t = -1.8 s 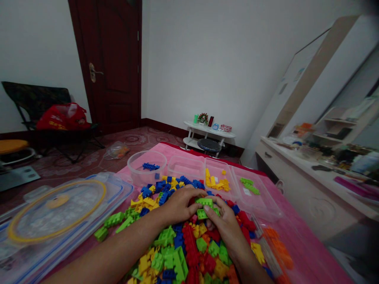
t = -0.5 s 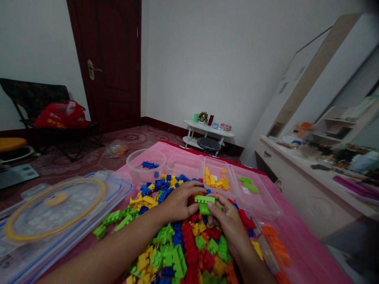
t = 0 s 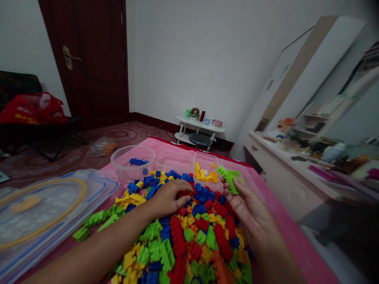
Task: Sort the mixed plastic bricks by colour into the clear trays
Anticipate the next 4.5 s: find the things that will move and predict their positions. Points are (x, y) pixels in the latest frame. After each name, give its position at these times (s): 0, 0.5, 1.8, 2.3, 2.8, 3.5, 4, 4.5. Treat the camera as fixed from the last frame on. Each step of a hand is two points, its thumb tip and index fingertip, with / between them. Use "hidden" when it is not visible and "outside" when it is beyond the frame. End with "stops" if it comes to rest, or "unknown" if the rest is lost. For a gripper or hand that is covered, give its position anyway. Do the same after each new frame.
bunch of green bricks: (229, 178) (238, 180) hidden hidden hidden hidden hidden hidden
long red brick: hidden hidden (231, 202) (210, 200) (205, 192) (204, 204) (186, 188) (186, 165)
small red brick: hidden hidden hidden (192, 199) (198, 194) (190, 181) (192, 175) (180, 164)
left hand: (188, 198)/(195, 194) (188, 198)/(196, 195) (181, 210)/(185, 205) (197, 188)/(198, 192) (205, 201)/(206, 189) (194, 190)/(193, 180) (193, 177)/(194, 178) unknown

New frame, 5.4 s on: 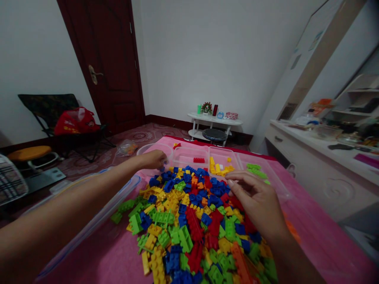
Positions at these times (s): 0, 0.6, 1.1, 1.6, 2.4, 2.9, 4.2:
small red brick: (176, 146) (176, 146) (177, 146) (182, 149) (192, 156) hidden hidden
small yellow brick: (175, 145) hidden hidden hidden (194, 154) hidden hidden
left hand: (162, 168)/(167, 167) (181, 141)/(179, 139) (187, 141)/(182, 147) (188, 141)/(190, 139) (201, 147)/(196, 152) (221, 140)/(222, 148) (196, 198)/(201, 187)
right hand: (231, 181)/(227, 182) (229, 180)/(226, 181) (225, 178)/(225, 179) (226, 178)/(225, 179) (237, 176)/(234, 177) (257, 170)/(254, 169) (244, 202)/(237, 190)

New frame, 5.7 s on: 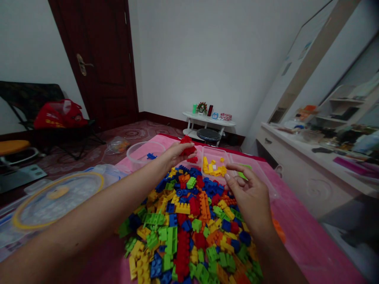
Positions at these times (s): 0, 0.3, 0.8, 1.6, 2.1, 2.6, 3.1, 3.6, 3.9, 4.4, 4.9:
bunch of red bricks: (188, 145) (185, 150) (180, 158) stops
bunch of blue bricks: hidden (206, 185) (205, 193) (203, 186) (181, 150) hidden hidden hidden hidden hidden hidden
bunch of small green bricks: hidden hidden hidden hidden hidden hidden (197, 202) (197, 205) (197, 207) (210, 185) (209, 192)
left hand: (196, 147)/(195, 146) (198, 163)/(197, 158) (199, 193)/(202, 189) (206, 163)/(217, 175) (184, 142)/(187, 141) (168, 180)/(176, 172) (160, 195)/(168, 194) (122, 236)/(136, 235) (162, 204)/(167, 201) (217, 184)/(210, 184) (214, 191)/(212, 179)
right hand: (227, 175)/(227, 167) (217, 187)/(213, 180) (207, 205)/(202, 186) (209, 187)/(209, 169) (226, 177)/(222, 178) (203, 198)/(194, 186) (202, 204)/(193, 200) (202, 207)/(197, 201) (204, 211)/(196, 203) (211, 190)/(207, 177) (207, 198)/(203, 193)

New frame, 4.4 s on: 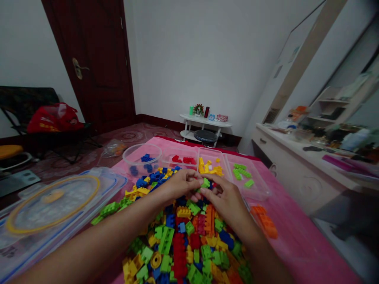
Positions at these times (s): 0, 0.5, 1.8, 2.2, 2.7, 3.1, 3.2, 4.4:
bunch of small green bricks: (204, 185) (203, 191) (236, 171) hidden hidden hidden hidden hidden
bunch of orange bricks: (210, 219) hidden (207, 222) (209, 202) (209, 196) (257, 196) (260, 216) (260, 216)
left hand: (210, 182)/(204, 183) (207, 189)/(206, 178) (205, 230)/(209, 218) (206, 207)/(201, 206) (206, 202)/(200, 204) (200, 201)/(204, 194) (196, 196)/(199, 192) (181, 165)/(183, 168)
right hand: (204, 189)/(201, 177) (201, 196)/(197, 192) (229, 207)/(219, 200) (222, 198)/(224, 197) (207, 198)/(207, 190) (255, 195)/(255, 188) (272, 209)/(274, 194) (137, 263)/(142, 219)

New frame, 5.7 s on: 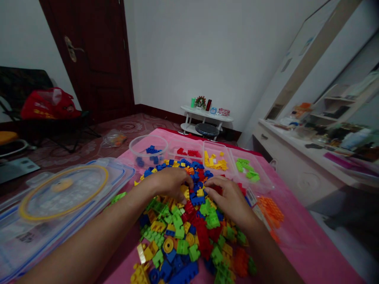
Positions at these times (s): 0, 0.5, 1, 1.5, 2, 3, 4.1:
bunch of small yellow bricks: (200, 192) (201, 185) (221, 173) (218, 153) (218, 153) (218, 153) hidden
bunch of yellow bricks: hidden hidden hidden hidden (201, 182) (204, 185) (218, 157)
left hand: (185, 203)/(193, 191) (206, 179)/(202, 177) (182, 185)/(184, 178) (172, 198)/(179, 197) (199, 169)/(193, 173) (199, 174)/(194, 178) (196, 179)/(198, 179)
right hand: (209, 190)/(203, 189) (203, 190)/(202, 172) (216, 178)/(216, 166) (205, 202)/(198, 191) (201, 197)/(200, 183) (214, 178)/(213, 177) (222, 165)/(223, 153)

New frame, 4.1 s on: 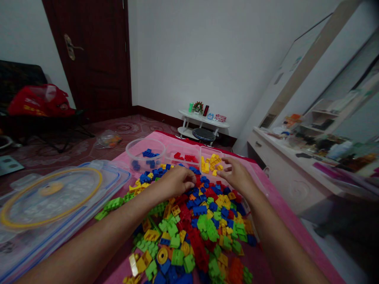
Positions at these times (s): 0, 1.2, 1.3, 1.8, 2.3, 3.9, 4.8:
bunch of blue bricks: hidden (199, 195) (200, 191) (196, 187) (152, 138) (152, 156) (152, 156)
bunch of small orange bricks: hidden hidden hidden hidden (187, 178) (209, 181) (266, 190)
left hand: (193, 185)/(194, 184) (191, 187)/(195, 179) (194, 182)/(197, 174) (204, 173)/(206, 178) (160, 139)/(156, 131) (210, 177)/(207, 180) (207, 200)/(213, 198)
right hand: (219, 171)/(220, 159) (196, 202)/(193, 194) (201, 198)/(197, 191) (204, 183)/(203, 177) (206, 182)/(201, 183) (204, 185)/(204, 169) (262, 191)/(262, 182)

